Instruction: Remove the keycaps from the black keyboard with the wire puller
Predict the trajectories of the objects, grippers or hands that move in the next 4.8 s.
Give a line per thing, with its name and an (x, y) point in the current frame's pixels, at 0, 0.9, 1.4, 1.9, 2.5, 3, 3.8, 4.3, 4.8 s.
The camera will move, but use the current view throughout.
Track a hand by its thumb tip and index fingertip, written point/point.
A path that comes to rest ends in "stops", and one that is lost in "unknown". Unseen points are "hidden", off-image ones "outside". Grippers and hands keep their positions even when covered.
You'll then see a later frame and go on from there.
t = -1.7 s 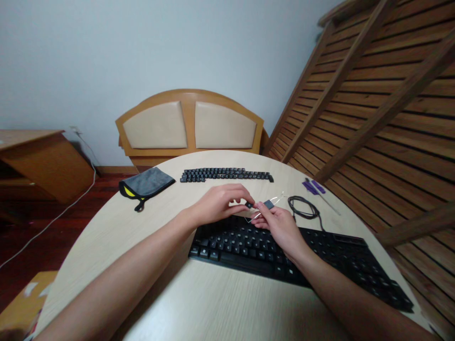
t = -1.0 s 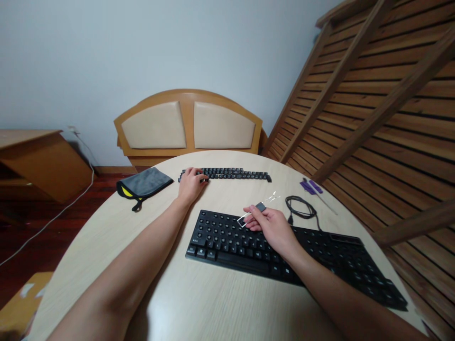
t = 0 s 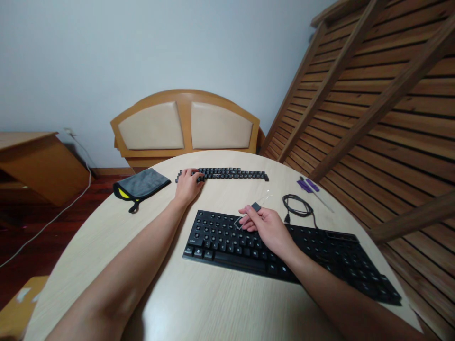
wire keycap puller: (255, 207) (225, 213) (221, 223) (226, 230) (225, 226) (223, 224) (218, 217) stops
black wired keyboard: (282, 250) (282, 252) (272, 251) stops
black keycap: hidden hidden hidden hidden hidden (223, 241) (221, 233) (220, 185) (208, 178)
left hand: (203, 181)/(205, 177) (223, 206)/(224, 209) (220, 224)/(221, 222) (226, 238)/(227, 236) (227, 231)/(220, 237) (226, 231)/(219, 235) (222, 223)/(216, 227) (221, 226)/(213, 231) (221, 226)/(213, 231)
right hand: (245, 204)/(238, 214) (245, 272)/(235, 223) (224, 260)/(222, 233) (232, 251)/(227, 246) (228, 248)/(227, 245) (227, 245)/(228, 238) (229, 235)/(225, 233) (223, 186)/(219, 182) (213, 179)/(210, 176)

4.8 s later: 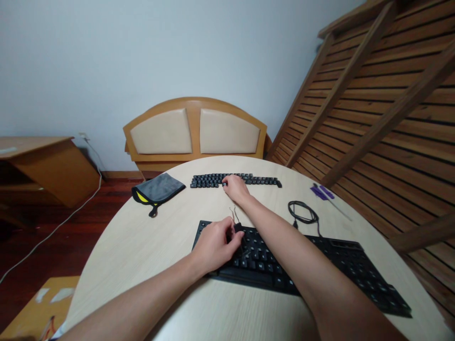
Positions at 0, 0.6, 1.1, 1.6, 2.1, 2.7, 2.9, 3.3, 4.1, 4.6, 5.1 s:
wire keycap puller: (238, 227) (238, 228) (238, 228) (239, 227) (237, 226) (236, 223) (235, 224) (235, 237) (228, 224) stops
black wired keyboard: (290, 260) (290, 260) (290, 260) (290, 260) (293, 262) (264, 251) stops
left hand: (241, 232)/(233, 238) (241, 234)/(234, 238) (242, 234)/(234, 238) (241, 233)/(234, 239) (241, 232)/(234, 238) (237, 229)/(230, 235) (236, 229)/(232, 234) (235, 243)/(236, 246) (233, 228)/(226, 236) (233, 234)/(229, 238) (232, 231)/(227, 237)
right hand: (227, 185)/(223, 182) (224, 187)/(220, 183) (223, 187)/(220, 183) (224, 189)/(222, 179) (271, 287)/(250, 234) (238, 272)/(232, 231) (238, 265)/(233, 236) (239, 262)/(235, 247) (235, 247)/(233, 244) (238, 249)/(237, 238) (238, 246)/(237, 237)

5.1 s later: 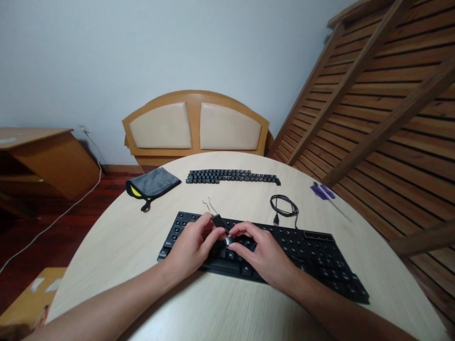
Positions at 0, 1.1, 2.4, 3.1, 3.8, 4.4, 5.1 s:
wire keycap puller: (218, 221) (217, 222) (220, 224) (221, 224) (220, 223) (222, 224) (232, 242)
black keycap: (229, 241) (232, 240) (228, 189) (223, 179) stops
left hand: (224, 229)/(219, 235) (224, 231)/(219, 236) (224, 230)/(221, 236) (224, 231)/(222, 238) (224, 230)/(222, 236) (227, 231)/(223, 239) (232, 250)/(231, 253)
right hand: (230, 244)/(229, 235) (231, 244)/(229, 236) (229, 191)/(226, 188) (225, 183)/(222, 179) (227, 192)/(224, 180) (244, 281)/(234, 240) (236, 263)/(234, 252)

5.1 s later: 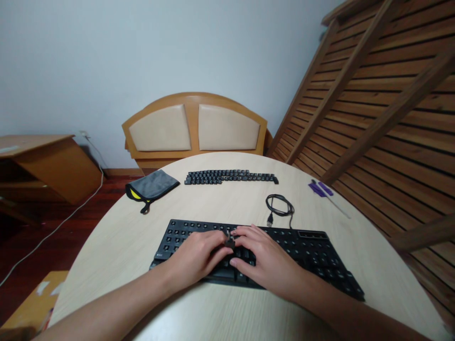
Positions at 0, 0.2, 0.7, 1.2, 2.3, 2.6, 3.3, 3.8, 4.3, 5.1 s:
wire keycap puller: (230, 242) (227, 234) (226, 232) (222, 228) (223, 232) (221, 228) (218, 223) stops
black keycap: hidden hidden (228, 254) (229, 250) (229, 253) (231, 250) (232, 219) (226, 179) (225, 180) (223, 182)
left hand: (229, 249)/(229, 252) (229, 242)/(220, 250) (229, 239)/(218, 247) (227, 237)/(223, 242) (226, 241)/(223, 248) (226, 237)/(220, 244) (224, 230)/(220, 237) stops
right hand: (233, 261)/(232, 251) (233, 257)/(229, 250) (230, 254)/(230, 252) (230, 258)/(231, 249) (227, 261)/(231, 252) (230, 259)/(230, 245) (233, 224)/(232, 220) (229, 182)/(224, 179) (227, 183)/(224, 181) (237, 233)/(234, 216)

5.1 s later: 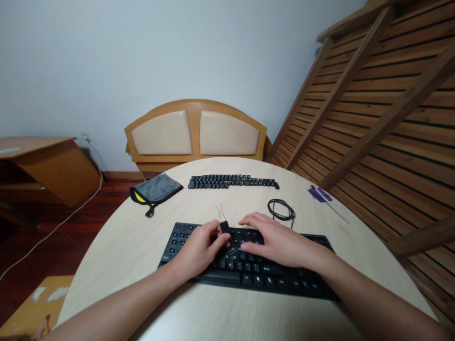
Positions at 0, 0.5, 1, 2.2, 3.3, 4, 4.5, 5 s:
wire keycap puller: (225, 227) (231, 235) (232, 237) (226, 232) (223, 230) stops
black keycap: hidden hidden (234, 258) (238, 250) (243, 205) (234, 187) stops
left hand: (229, 234)/(227, 243) (232, 242)/(227, 250) (235, 247)/(227, 256) (233, 241)/(230, 246) (230, 237)/(228, 242) stops
right hand: (241, 236)/(238, 220) (247, 287)/(237, 240) (241, 272)/(236, 255) (240, 256)/(236, 246) (243, 208)/(239, 202) (235, 189)/(233, 185) (234, 188)/(231, 185) (234, 191)/(232, 179)

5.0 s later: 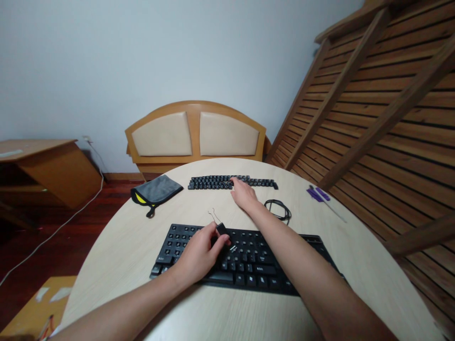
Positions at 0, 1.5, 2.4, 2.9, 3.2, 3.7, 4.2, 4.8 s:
wire keycap puller: (221, 229) (227, 235) (232, 244) (232, 239) (227, 234) (227, 235) (224, 231) (226, 235)
black keycap: hidden hidden hidden hidden (236, 254) (236, 254) (233, 247) (239, 179)
left hand: (227, 235)/(225, 241) (231, 245)/(223, 253) (234, 252)/(231, 255) (234, 246)/(232, 253) (233, 241)/(230, 248) (232, 243)/(229, 250) (230, 240)/(228, 246) (231, 243)/(224, 251)
right hand: (233, 191)/(231, 180) (242, 296)/(234, 243) (241, 293)/(234, 247) (238, 260)/(239, 258) (237, 261)/(237, 254) (236, 262)/(237, 251) (237, 254)/(233, 252) (238, 181)/(236, 178)

